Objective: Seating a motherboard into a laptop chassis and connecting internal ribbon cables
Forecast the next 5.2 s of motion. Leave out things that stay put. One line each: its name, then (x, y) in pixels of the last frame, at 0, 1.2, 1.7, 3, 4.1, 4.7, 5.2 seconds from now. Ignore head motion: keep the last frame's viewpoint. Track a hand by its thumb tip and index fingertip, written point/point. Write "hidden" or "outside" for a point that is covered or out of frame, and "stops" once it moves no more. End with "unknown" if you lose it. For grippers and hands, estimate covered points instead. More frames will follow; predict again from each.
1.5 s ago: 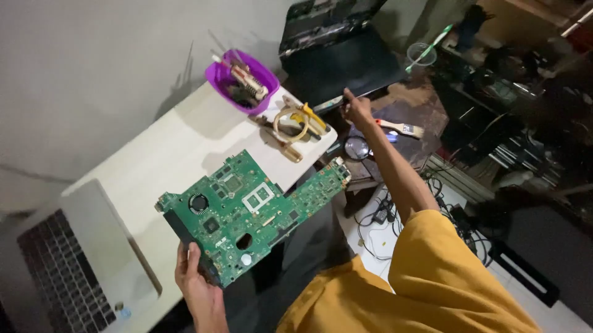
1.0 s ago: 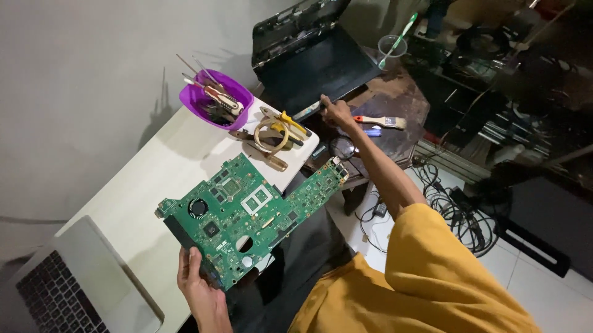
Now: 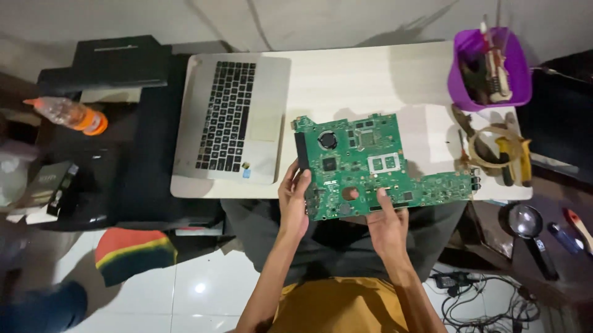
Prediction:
green laptop motherboard: (369, 171) (367, 175) (377, 176) (385, 183) (416, 188) (465, 210) (472, 209)
laptop keyboard chassis: (233, 117) (233, 117) (233, 117) (244, 116) (263, 105) (322, 115) (336, 142)
left hand: (310, 172)/(302, 158) (265, 175)/(276, 177) (184, 190)/(182, 182) (206, 160)/(198, 165) (242, 151)/(245, 151) (306, 184)/(329, 155) (338, 212)/(356, 197)
right hand: (382, 205)/(383, 204) (390, 200)/(406, 231) (399, 205)/(414, 229) (403, 211)/(420, 241) (435, 215)/(441, 249) (461, 261)/(487, 245) (494, 248)/(479, 255)

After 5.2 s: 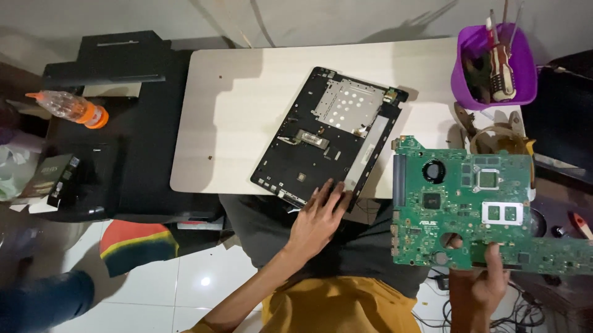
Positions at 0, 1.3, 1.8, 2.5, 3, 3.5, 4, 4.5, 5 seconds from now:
green laptop motherboard: (468, 211) (379, 168) (361, 163) (353, 157) (357, 159) (363, 156) (351, 143) (354, 144) (351, 141)
laptop keyboard chassis: (329, 137) (309, 129) (309, 129) (309, 129) (309, 129) (313, 133) (310, 131) (314, 129) (312, 125)
left hand: (331, 207)/(348, 193) (297, 190)/(299, 174) (293, 183)/(265, 146) (253, 195)/(220, 168) (240, 198)/(237, 190) (264, 200)/(259, 179) (280, 197)/(269, 193) (278, 199)/(271, 191) (237, 184)/(236, 182)
right hand: (487, 251)/(472, 257) (414, 187)/(417, 185) (403, 173)/(405, 179) (400, 160)/(404, 165) (398, 157)/(403, 164) (402, 151)/(403, 162) (390, 129)/(389, 129) (390, 129)/(399, 128) (387, 127)/(399, 126)

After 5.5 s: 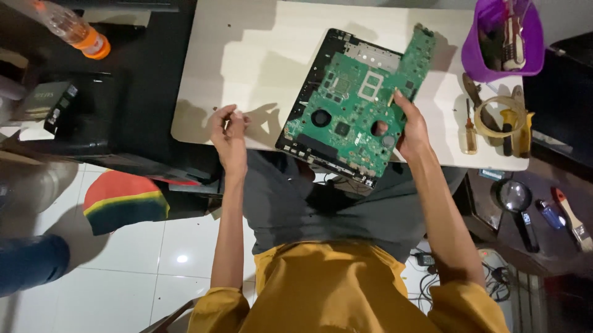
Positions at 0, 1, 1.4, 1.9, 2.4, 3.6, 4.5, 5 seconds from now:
green laptop motherboard: (358, 106) (390, 167) (385, 153) (368, 145) (360, 134) (370, 144) (411, 140) (397, 122)
laptop keyboard chassis: (324, 88) (339, 114) (340, 109) (318, 86) stops
left hand: (235, 111)/(235, 108) (341, 39)/(346, 37) (317, 42)/(323, 31) (306, 97)/(308, 111) (299, 120)/(305, 131) (314, 149)/(320, 144) (351, 162)/(358, 154) (358, 168)/(363, 166)
right hand: (398, 96)/(393, 98) (429, 177)/(428, 160) (425, 139)/(419, 145) (405, 127)/(404, 136) (394, 113)/(406, 132) (427, 131)/(420, 141) (425, 125)/(410, 99) (436, 95)/(396, 86)

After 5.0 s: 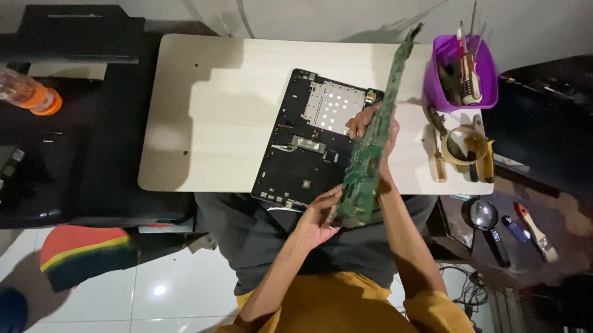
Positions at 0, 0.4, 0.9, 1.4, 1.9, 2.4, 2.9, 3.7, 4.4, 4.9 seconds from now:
green laptop motherboard: (371, 153) (338, 142) (315, 144) (321, 148) (328, 146) (321, 148) (322, 149) (322, 145) (318, 148) (314, 150)
laptop keyboard chassis: (315, 141) (315, 141) (315, 141) (315, 141) (315, 141) (315, 141) (315, 141) (315, 141) (315, 141) (351, 114)
left hand: (337, 198)/(342, 194) (333, 189)/(355, 189) (335, 181)/(365, 182) (330, 218)/(328, 225) (307, 232)/(310, 246) (285, 219)/(279, 235) (280, 181)/(278, 175) (281, 150)/(283, 142) (287, 154)/(281, 147) (278, 159)/(275, 149)
right hand: (405, 127)/(367, 120) (365, 101)/(358, 126) (334, 98)/(344, 129) (327, 104)/(350, 122) (333, 103)/(355, 120) (324, 106)/(348, 123) (325, 108)/(348, 123) (327, 104)/(349, 120) (323, 105)/(341, 128) (375, 115)/(391, 94)

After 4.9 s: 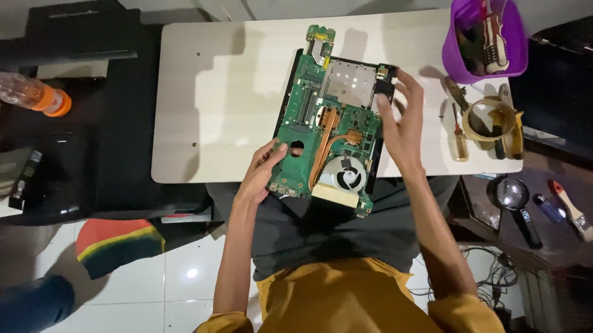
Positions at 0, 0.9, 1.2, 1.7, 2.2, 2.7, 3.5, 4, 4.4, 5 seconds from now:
green laptop motherboard: (320, 137) (324, 137) (313, 134) (316, 133) (333, 133) (329, 132) (339, 131) stops
left hand: (282, 148)/(280, 138) (285, 149)/(280, 143) (274, 148)/(272, 141) (277, 151)/(274, 141) (291, 157)/(290, 146) (285, 157)/(280, 146) (305, 147)/(302, 132) stops
right hand: (379, 96)/(396, 72) (369, 163)/(370, 150) (383, 177)/(380, 167) (376, 198)/(375, 190) (404, 187)/(404, 180) (398, 190)/(400, 177) (387, 194)/(394, 169) (388, 194)/(396, 170) (401, 183)/(396, 169) (402, 182)/(395, 172)

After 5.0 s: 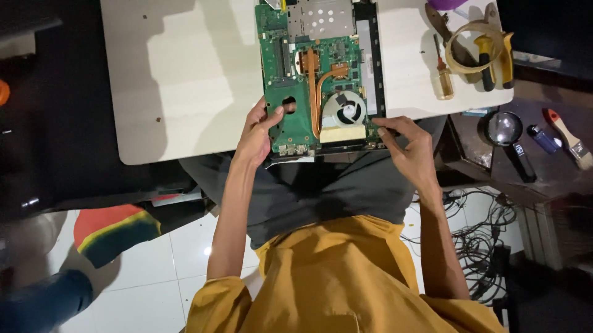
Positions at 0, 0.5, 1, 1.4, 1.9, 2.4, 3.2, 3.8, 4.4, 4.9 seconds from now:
green laptop motherboard: (310, 81) (310, 82) (307, 85) (313, 85) (344, 99) (335, 94) (288, 91) stops
laptop keyboard chassis: (329, 39) (329, 39) (329, 39) (329, 39) (329, 39) (329, 39) (329, 39) (329, 39) (329, 39) (330, 79)
left hand: (280, 108)/(278, 88) (283, 108)/(283, 90) (274, 111)/(272, 92) (285, 111)/(282, 90) (317, 125)/(317, 103) (297, 126)/(296, 107) (304, 168)/(299, 110) (283, 145)/(290, 105) (286, 137)/(286, 101) (297, 168)/(283, 108)
right hand: (383, 129)/(375, 119) (382, 132)/(374, 123) (379, 133)/(371, 125) (380, 126)/(377, 117) (396, 120)/(393, 117) (386, 114)/(381, 110) (328, 113)/(337, 108) (319, 113)/(329, 101) (326, 97)/(333, 94) (383, 111)/(381, 107)

